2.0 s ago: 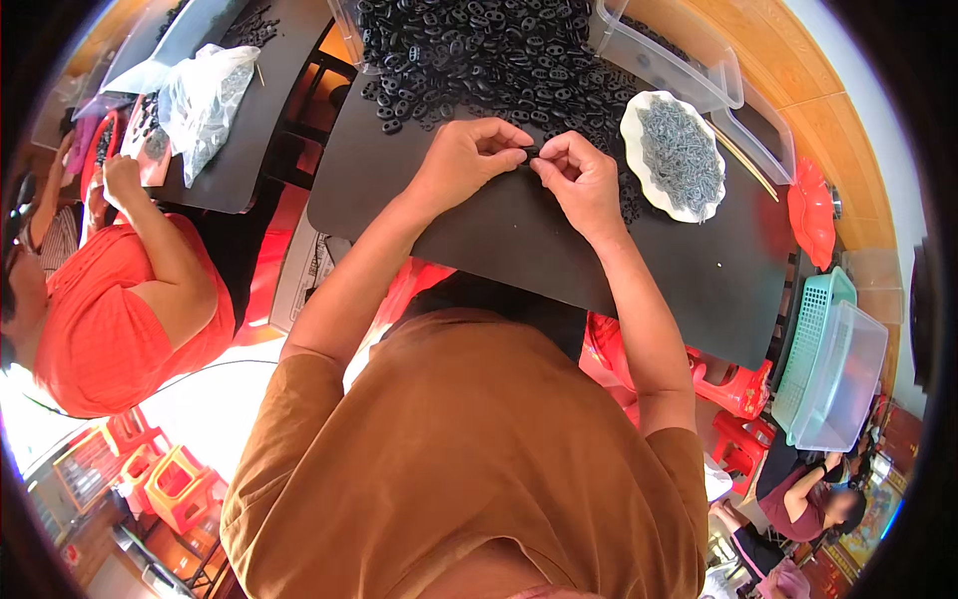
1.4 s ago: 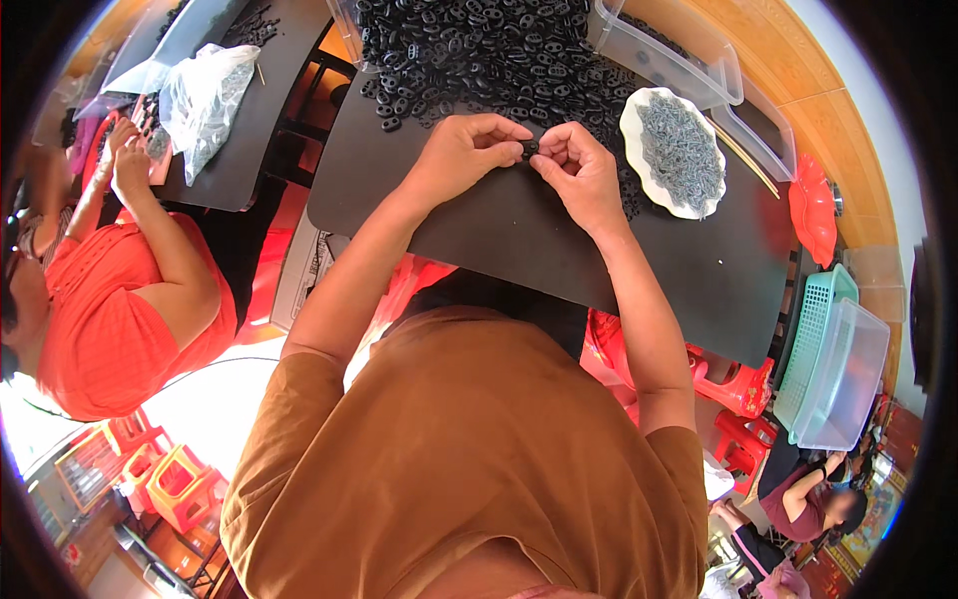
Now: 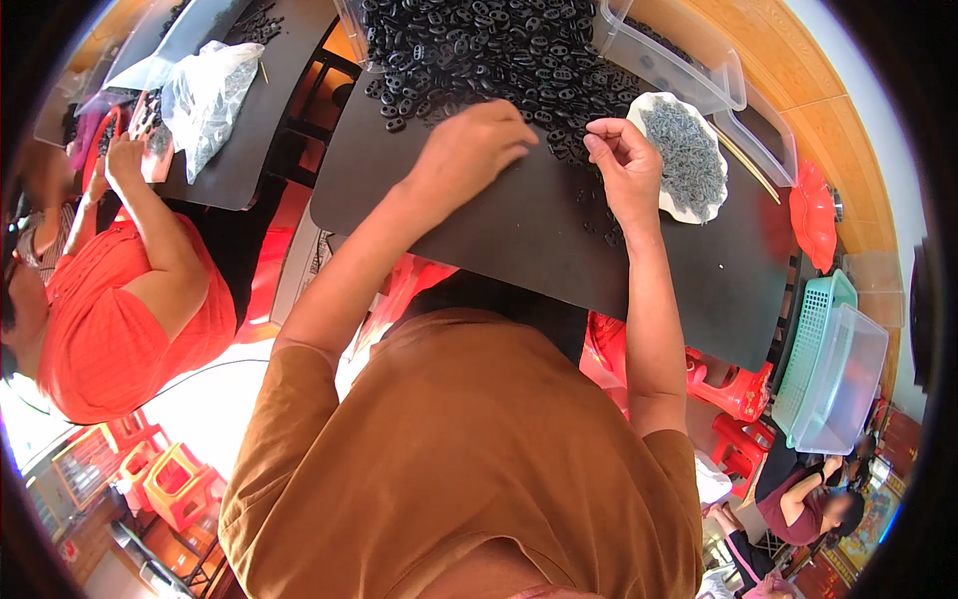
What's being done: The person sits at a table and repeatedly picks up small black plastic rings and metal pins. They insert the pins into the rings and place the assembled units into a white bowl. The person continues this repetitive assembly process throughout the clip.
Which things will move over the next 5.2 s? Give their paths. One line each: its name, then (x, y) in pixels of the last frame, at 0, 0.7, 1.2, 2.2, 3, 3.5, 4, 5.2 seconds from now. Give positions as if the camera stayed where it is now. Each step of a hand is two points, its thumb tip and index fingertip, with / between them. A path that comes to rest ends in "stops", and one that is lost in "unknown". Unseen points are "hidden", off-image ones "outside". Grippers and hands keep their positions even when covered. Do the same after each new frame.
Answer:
left hand: (519, 151)/(527, 141) (549, 135)/(549, 131) (552, 146)/(555, 141) (552, 151)/(557, 141) (552, 149)/(557, 134) (530, 140)/(536, 127) (519, 138)/(527, 125) (550, 132)/(552, 131)
right hand: (587, 137)/(587, 130) (589, 141)/(590, 134) (569, 151)/(568, 140) (563, 158)/(567, 153) (564, 157)/(568, 151) (552, 151)/(558, 146) (545, 147)/(548, 144) (565, 147)/(571, 145)

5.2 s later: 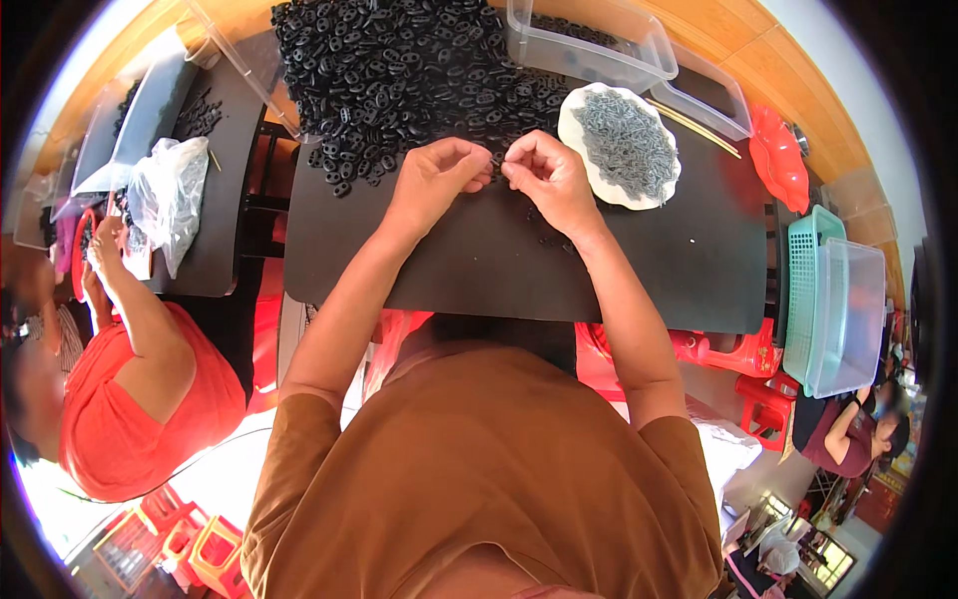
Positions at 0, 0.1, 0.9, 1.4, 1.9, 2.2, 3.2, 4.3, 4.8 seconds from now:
black plastic oval ring: hidden hidden hidden hidden hidden hidden (433, 174) (451, 183) (443, 182)
left hand: (485, 158)/(489, 155) (489, 160)/(490, 162) (487, 161)/(491, 158) (484, 168)/(484, 153) (485, 169)/(497, 150) (495, 177)/(503, 165) (426, 172)/(427, 156) (451, 185)/(452, 177) (440, 187)/(441, 172)

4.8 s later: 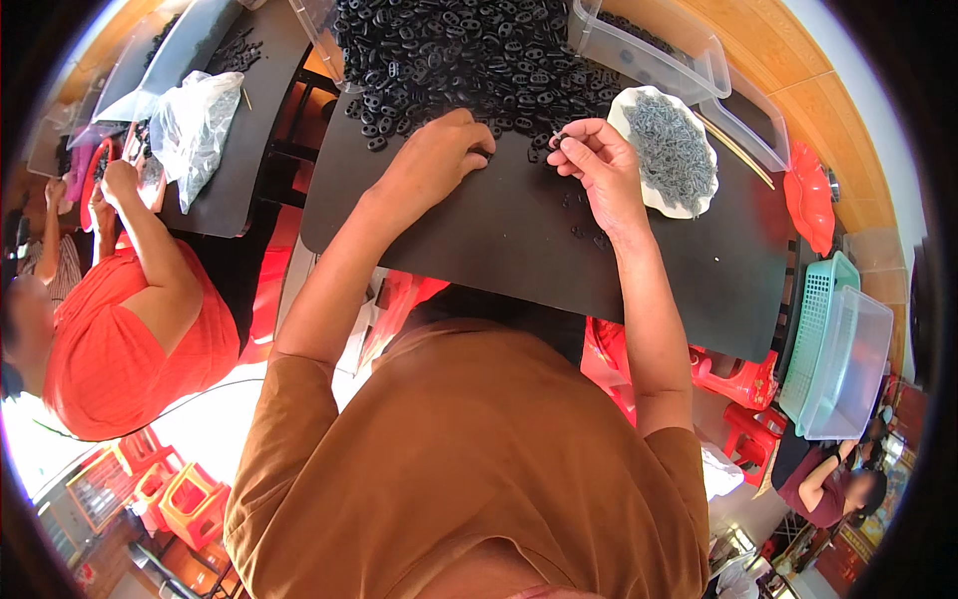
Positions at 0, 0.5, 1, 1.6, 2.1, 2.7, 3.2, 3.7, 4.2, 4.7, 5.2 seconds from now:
small black plastic insert: (555, 141) (536, 151) (533, 153) (533, 153) (529, 162) (533, 166) (531, 167) (531, 168) hidden hidden hidden
black plastic oval ring: (485, 154) (518, 135) (526, 141) (530, 146) (527, 159) (531, 165) (529, 167) (529, 168) (552, 153) hidden hidden
left hand: (481, 159)/(485, 145) (509, 138)/(513, 127) (517, 146)/(519, 134) (523, 153)/(529, 138) (516, 163)/(520, 153) (521, 167)/(525, 157) (522, 169)/(522, 163) (521, 169)/(522, 165) (514, 146)/(517, 138) (522, 163)/(524, 146) (525, 156)/(527, 144)
right hand: (566, 142)/(563, 132) (545, 152)/(542, 145) (540, 152)/(538, 147) (537, 153)/(540, 149) (530, 168)/(536, 156) (538, 175)/(544, 163) (538, 171)/(545, 168) (538, 171)/(544, 170) (552, 163)/(552, 149) (666, 43)/(670, 34) (561, 153)/(560, 144)

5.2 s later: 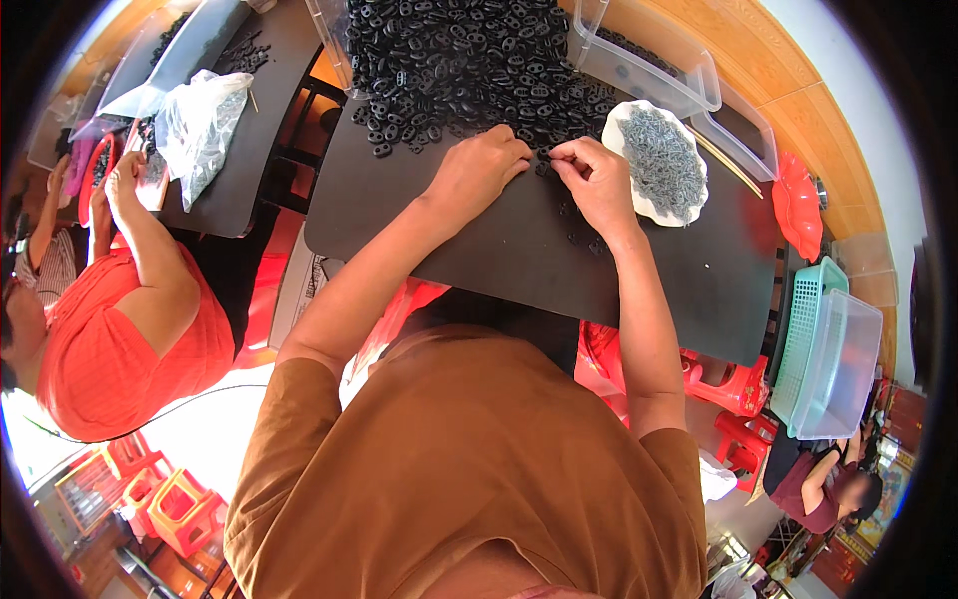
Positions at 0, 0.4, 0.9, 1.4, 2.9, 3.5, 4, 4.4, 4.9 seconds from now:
right hand: (557, 163)/(557, 155) (542, 162)/(545, 150) (606, 144)/(606, 133) (644, 161)/(642, 155) (551, 162)/(549, 156) (549, 164)/(548, 160) (547, 167)/(547, 163) stops

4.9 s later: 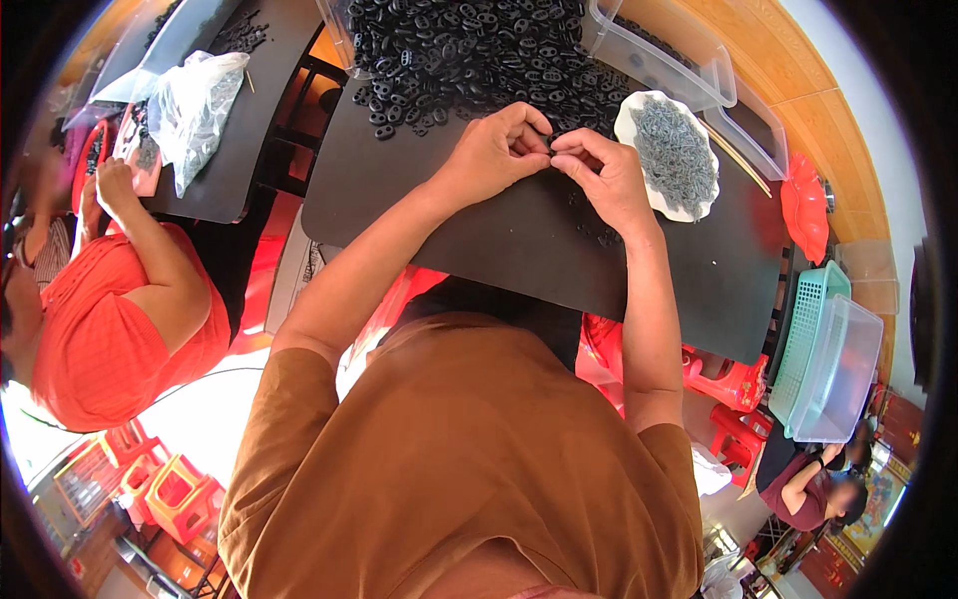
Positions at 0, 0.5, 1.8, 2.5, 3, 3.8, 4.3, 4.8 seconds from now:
small black plastic insert: (551, 150) (552, 149) (565, 151) (574, 143) (568, 142) (564, 142) (557, 146) (556, 147)
black plastic oval ring: hidden hidden hidden hidden (548, 117) (549, 130) (551, 131) (555, 139)
left hand: (545, 159)/(543, 134) (544, 158)/(542, 132) (507, 128)/(508, 115) (531, 128)/(533, 117) (538, 115)/(545, 111) (541, 138)/(553, 121) (541, 137)/(548, 120) (546, 142)/(551, 130)
right hand: (558, 161)/(557, 150) (562, 158)/(564, 154) (564, 155)/(568, 153) (572, 146)/(574, 143) (572, 143)/(573, 139) (567, 148)/(568, 143) (556, 154)/(564, 136) (554, 154)/(564, 135)

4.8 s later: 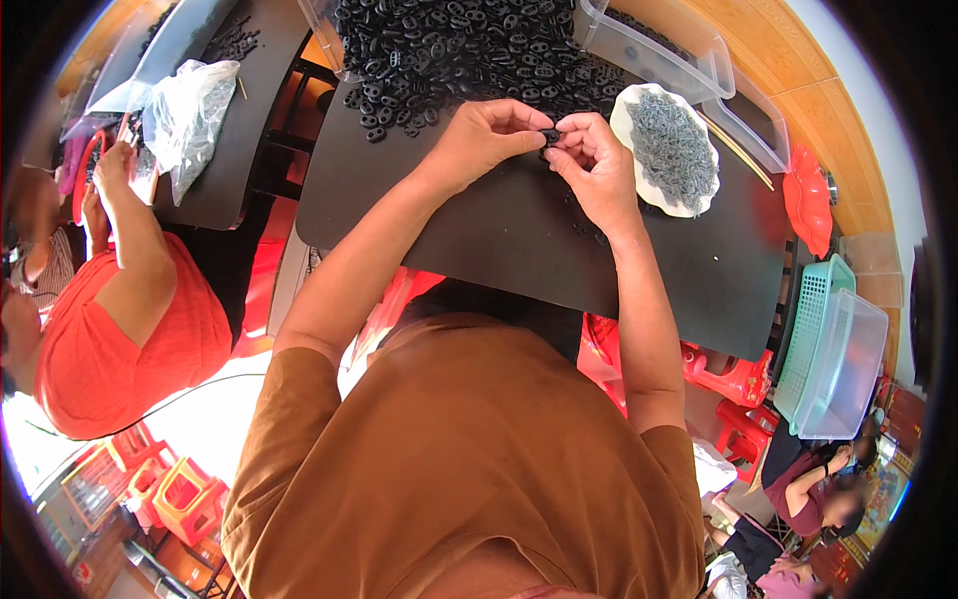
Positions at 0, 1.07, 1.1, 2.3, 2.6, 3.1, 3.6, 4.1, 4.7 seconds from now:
small black plastic insert: (551, 144) (535, 158) (534, 158) (533, 161) (532, 159) hidden hidden hidden hidden
black plastic oval ring: (549, 136) (533, 157) (533, 157) (532, 160) (532, 158) hidden hidden hidden hidden
left hand: (540, 139)/(545, 126) (525, 159)/(529, 149) (524, 159)/(529, 149) (519, 162)/(522, 157) (519, 160)/(519, 155) (524, 150)/(527, 143) (537, 164)/(543, 150) (528, 155)/(537, 141) (525, 149)/(531, 139)
right hand: (548, 151)/(558, 132) (535, 165)/(537, 147) (535, 164)/(537, 147) (539, 164)/(545, 161) (538, 163)/(542, 158) (680, 60)/(681, 49) (627, 112)/(631, 109) (642, 138)/(643, 133) (649, 127)/(651, 125)

